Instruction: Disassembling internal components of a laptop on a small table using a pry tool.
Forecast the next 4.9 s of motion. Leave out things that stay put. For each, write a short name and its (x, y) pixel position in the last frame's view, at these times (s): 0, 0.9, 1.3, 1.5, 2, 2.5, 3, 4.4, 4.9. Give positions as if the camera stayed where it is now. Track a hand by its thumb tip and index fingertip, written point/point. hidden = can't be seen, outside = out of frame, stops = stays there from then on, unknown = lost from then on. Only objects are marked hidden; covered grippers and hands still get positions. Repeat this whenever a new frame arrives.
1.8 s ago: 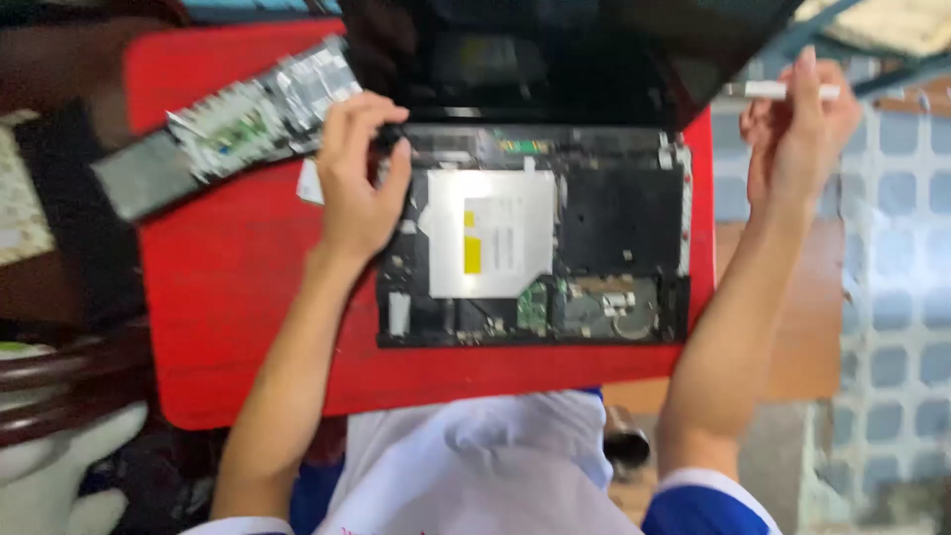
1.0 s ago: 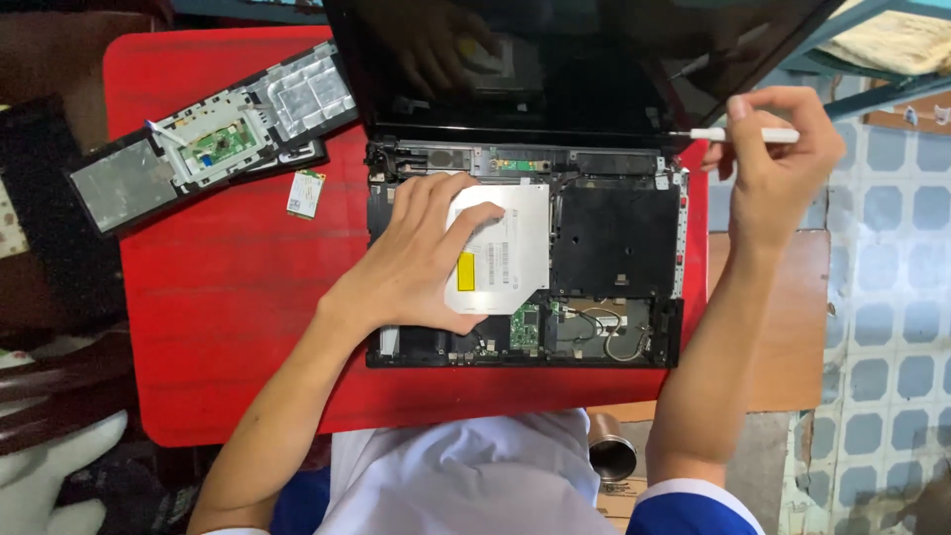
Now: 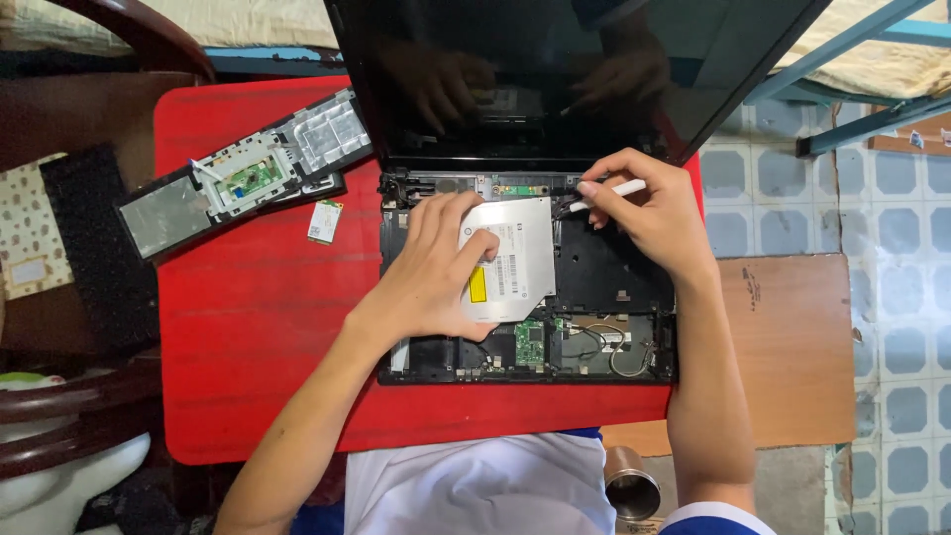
black palm rest panel with touchpad board: (256, 175) (256, 175) (256, 175) (256, 175) (256, 175) (254, 175) (191, 146) (448, 214) (453, 218)
white-handled screwdriver: (606, 195) (608, 190) (614, 191) (622, 189) (670, 176) (663, 176) (668, 176) (709, 171) (656, 176)
left hand: (488, 326)/(485, 256) (501, 340)/(499, 218) (484, 312)/(471, 223) (456, 279)/(444, 204) (247, 169)/(227, 142) (272, 219)/(225, 144) (223, 185)/(121, 145) (435, 240)/(405, 196) (431, 246)/(415, 197)
right hand: (583, 185)/(586, 179) (589, 182)/(591, 176) (594, 180)/(596, 170) (600, 178)/(604, 167) (650, 156)/(656, 155) (643, 159)/(647, 155) (647, 158)/(649, 157) (708, 132)/(714, 126) (643, 150)/(648, 142)

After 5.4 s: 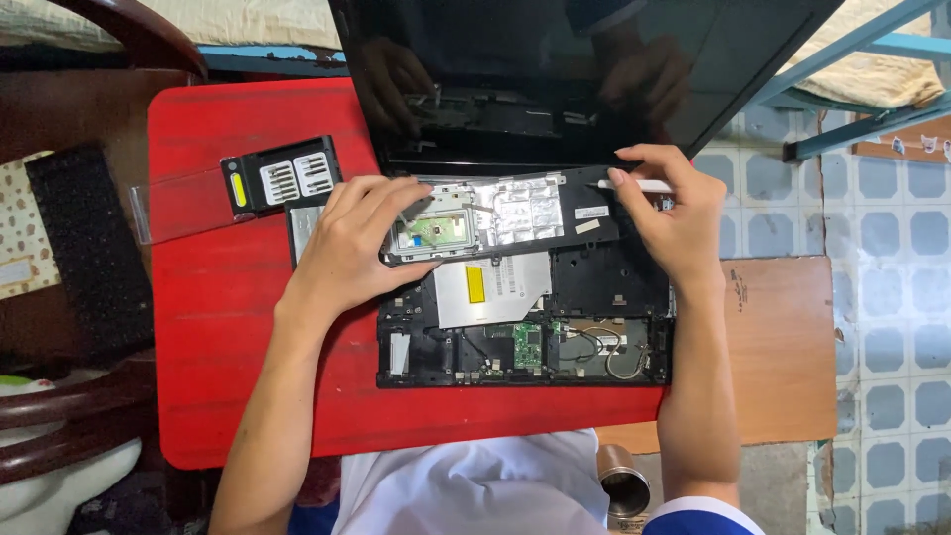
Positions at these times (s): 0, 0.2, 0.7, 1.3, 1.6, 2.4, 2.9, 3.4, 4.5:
white-handled screwdriver: (632, 184) (624, 185) (628, 188) (609, 181) (608, 180) (607, 179) (607, 178) (611, 181) (618, 174)
left hand: (431, 258)/(429, 190) (429, 268)/(430, 201) (430, 267)/(434, 201) (437, 270)/(435, 206) (438, 270)/(435, 205) (440, 270)/(433, 206) (440, 269)/(433, 206) (411, 244)/(392, 191) (366, 180)/(353, 171)
right hand: (615, 166)/(620, 157) (602, 173)/(606, 162) (610, 172)/(610, 163) (598, 177)/(596, 172) (596, 176)/(593, 157) (602, 173)/(598, 163) (602, 174)/(598, 164) (596, 178)/(597, 153) (610, 166)/(608, 148)

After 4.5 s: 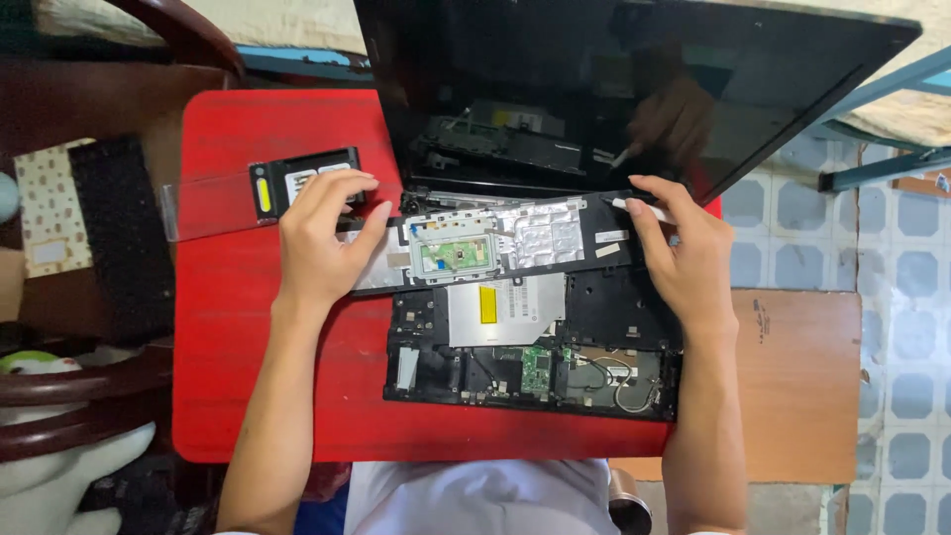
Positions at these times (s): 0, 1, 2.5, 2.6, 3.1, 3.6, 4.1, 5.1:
white-handled screwdriver: (642, 208) (668, 205) (659, 203) (657, 203) (660, 201) (659, 202) (670, 205) (485, 202)
left hand: (387, 199)/(376, 189) (388, 200)/(389, 191) (450, 256)/(439, 259) (449, 250)/(440, 255) (425, 227)/(417, 231) (393, 211)/(383, 213) (405, 223)/(397, 211) (422, 234)/(412, 216)
right hand: (634, 199)/(633, 181) (666, 193)/(670, 171) (646, 195)/(650, 174) (647, 195)/(651, 174) (649, 196)/(654, 174) (649, 196)/(652, 176) (656, 197)/(658, 178) (484, 206)/(479, 199)

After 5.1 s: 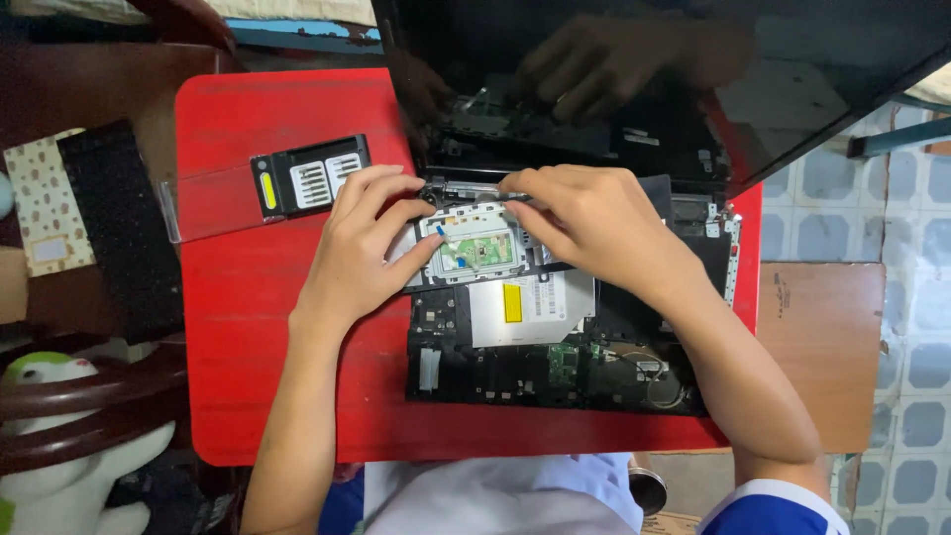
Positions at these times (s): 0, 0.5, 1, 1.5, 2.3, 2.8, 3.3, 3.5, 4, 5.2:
black palm rest panel with touchpad board: (490, 247) (488, 248) (483, 249) (485, 247) (490, 250) (491, 251) (489, 252) (490, 253) (492, 254) (516, 256)
white-handled screwdriver: (514, 196) hidden hidden hidden (527, 199) (524, 198) hidden hidden hidden (535, 229)
left hand: (444, 231)/(432, 212) (426, 216)/(423, 199) (402, 201)/(396, 188) (365, 180)/(371, 170) (256, 180)/(293, 156) (266, 180)/(302, 156) (268, 177)/(303, 155) (268, 180)/(301, 155) (261, 189)/(297, 159) (307, 199)/(341, 169)
right hand: (513, 201)/(506, 193) (499, 225)/(493, 213) (504, 221)/(479, 192) (504, 226)/(498, 216) (508, 221)/(496, 205) (504, 225)/(492, 204) (511, 218)/(498, 204) (511, 207)/(500, 198) (513, 202)/(499, 195) (509, 220)/(492, 204)

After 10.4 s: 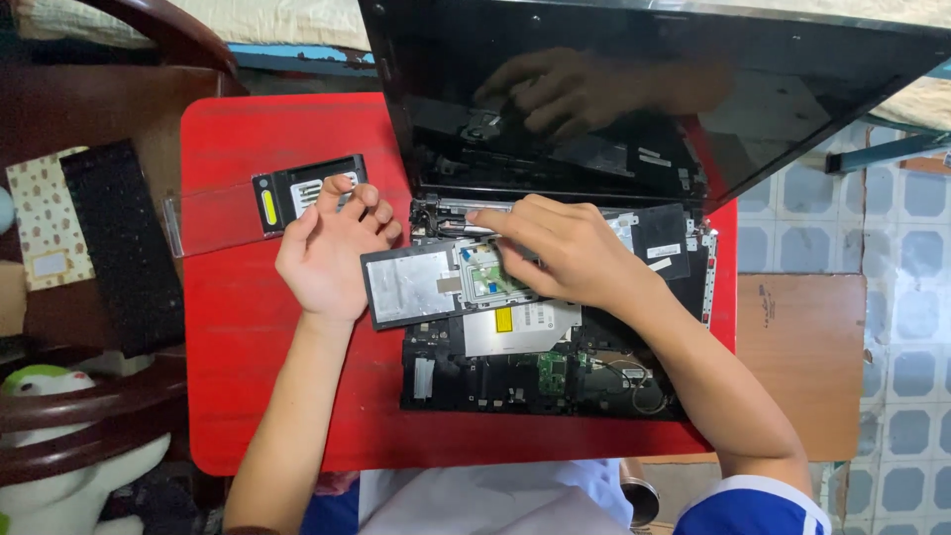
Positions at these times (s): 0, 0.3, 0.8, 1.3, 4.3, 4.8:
left hand: (313, 213)/(345, 188) (313, 212)/(345, 187) (313, 211)/(346, 186) (317, 211)/(350, 186) (346, 215)/(376, 192) (340, 207)/(370, 184)

